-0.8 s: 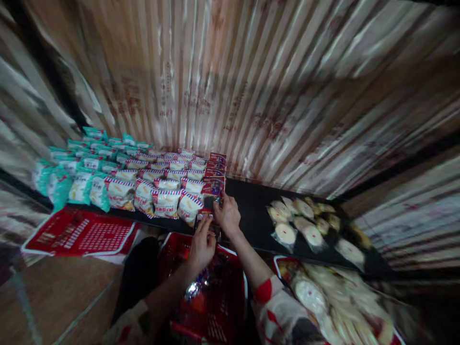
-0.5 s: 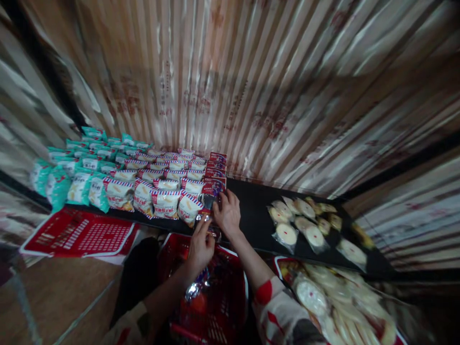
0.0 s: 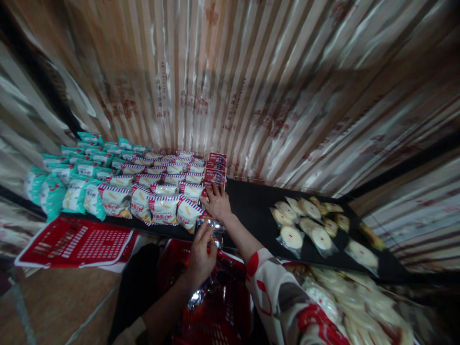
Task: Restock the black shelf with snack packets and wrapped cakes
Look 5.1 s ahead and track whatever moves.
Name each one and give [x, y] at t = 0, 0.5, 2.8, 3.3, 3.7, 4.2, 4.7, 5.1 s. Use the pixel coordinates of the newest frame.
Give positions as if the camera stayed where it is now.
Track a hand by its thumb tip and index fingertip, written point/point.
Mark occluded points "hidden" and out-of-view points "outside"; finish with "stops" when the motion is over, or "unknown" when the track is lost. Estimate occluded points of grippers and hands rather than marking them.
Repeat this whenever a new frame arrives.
red and silver foil snack packet: hidden hidden hidden hidden hidden [199, 318] [216, 280] [251, 252]

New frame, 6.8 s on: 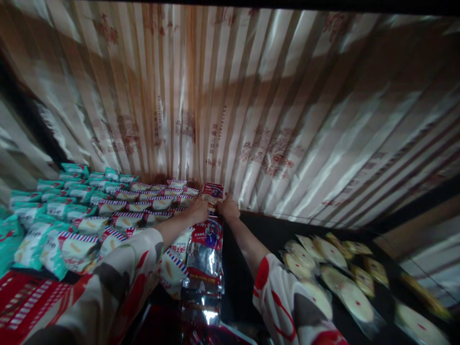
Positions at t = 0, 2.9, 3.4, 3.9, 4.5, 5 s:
red and silver foil snack packet: hidden outside outside outside [238, 238] [215, 200]
left hand: [205, 212]/[209, 208] outside outside outside [222, 303]/[237, 268] [212, 239]/[219, 224]

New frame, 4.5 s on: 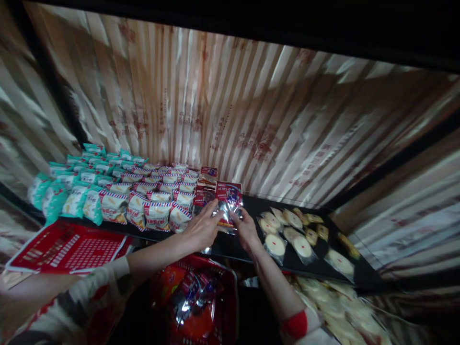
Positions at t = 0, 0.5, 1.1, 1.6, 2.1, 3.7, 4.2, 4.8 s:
red and silver foil snack packet: [228, 205] [212, 178] [208, 176] [207, 176] [207, 177] stops
left hand: [215, 227]/[225, 211] [210, 200]/[215, 192] [207, 195]/[212, 192] [207, 195]/[208, 193] [205, 194]/[207, 195] unknown
right hand: [230, 211]/[231, 209] [215, 182]/[218, 177] [213, 182]/[215, 178] [212, 183]/[212, 182] [215, 185]/[214, 186] unknown

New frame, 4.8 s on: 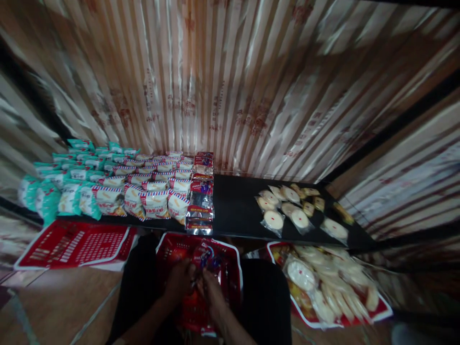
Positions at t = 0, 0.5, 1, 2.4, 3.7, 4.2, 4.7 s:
red and silver foil snack packet: [201, 264] [217, 255] [219, 198] [202, 173] stops
left hand: [190, 266]/[194, 268] [204, 262]/[202, 246] [215, 234]/[224, 215] [208, 200]/[209, 188] [230, 205]/[242, 206] [181, 286]/[182, 288] [190, 323]/[188, 312]
right hand: [203, 269]/[202, 272] [225, 266]/[220, 263] [227, 199]/[226, 206] [205, 175]/[203, 172] unknown

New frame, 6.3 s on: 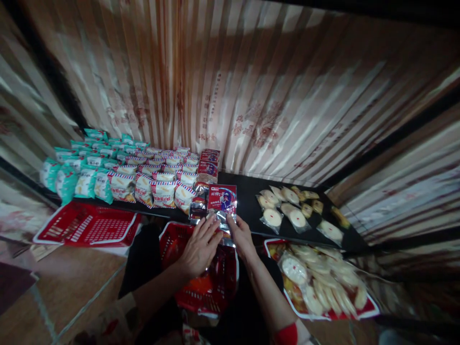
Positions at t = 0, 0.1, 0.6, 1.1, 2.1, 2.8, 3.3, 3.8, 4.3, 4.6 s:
red and silver foil snack packet: [221, 211] [221, 205] [213, 182] [207, 176] [207, 168] [207, 169] [207, 168] [208, 176] stops
left hand: [216, 244]/[224, 234] [215, 234]/[223, 224] [212, 204]/[216, 195] [207, 204]/[212, 192] [209, 203]/[210, 190] [210, 204]/[210, 189] [211, 206]/[211, 192] [203, 248]/[211, 247] [201, 266]/[206, 271] [198, 263]/[202, 261]
right hand: [228, 215]/[223, 215] [227, 207]/[223, 210] [220, 183]/[217, 189] [213, 181]/[214, 181] [200, 174]/[202, 171] [199, 170]/[198, 173] [202, 168]/[200, 169] [229, 222]/[222, 223] [218, 257]/[216, 254] [213, 257]/[212, 254]

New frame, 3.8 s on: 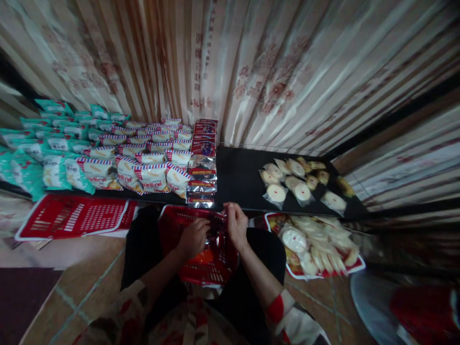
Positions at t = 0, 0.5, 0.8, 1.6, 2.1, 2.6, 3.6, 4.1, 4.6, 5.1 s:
red and silver foil snack packet: hidden [211, 230] [208, 229] [213, 241] [235, 213] [230, 151] [207, 122] [206, 122] [208, 122] [210, 131]
left hand: [204, 232]/[213, 229] [204, 244]/[208, 248] [200, 241]/[204, 238] [208, 251]/[208, 246] [219, 224]/[218, 214] [220, 184]/[227, 159] [206, 137]/[208, 136] unknown
right hand: [232, 205]/[223, 204] [220, 233]/[218, 231] [215, 234]/[214, 232] [224, 237]/[221, 235] [236, 230]/[234, 221] [230, 155]/[232, 153] [215, 129]/[213, 130] [213, 128]/[212, 129] [219, 133]/[216, 130] [229, 182]/[222, 178]

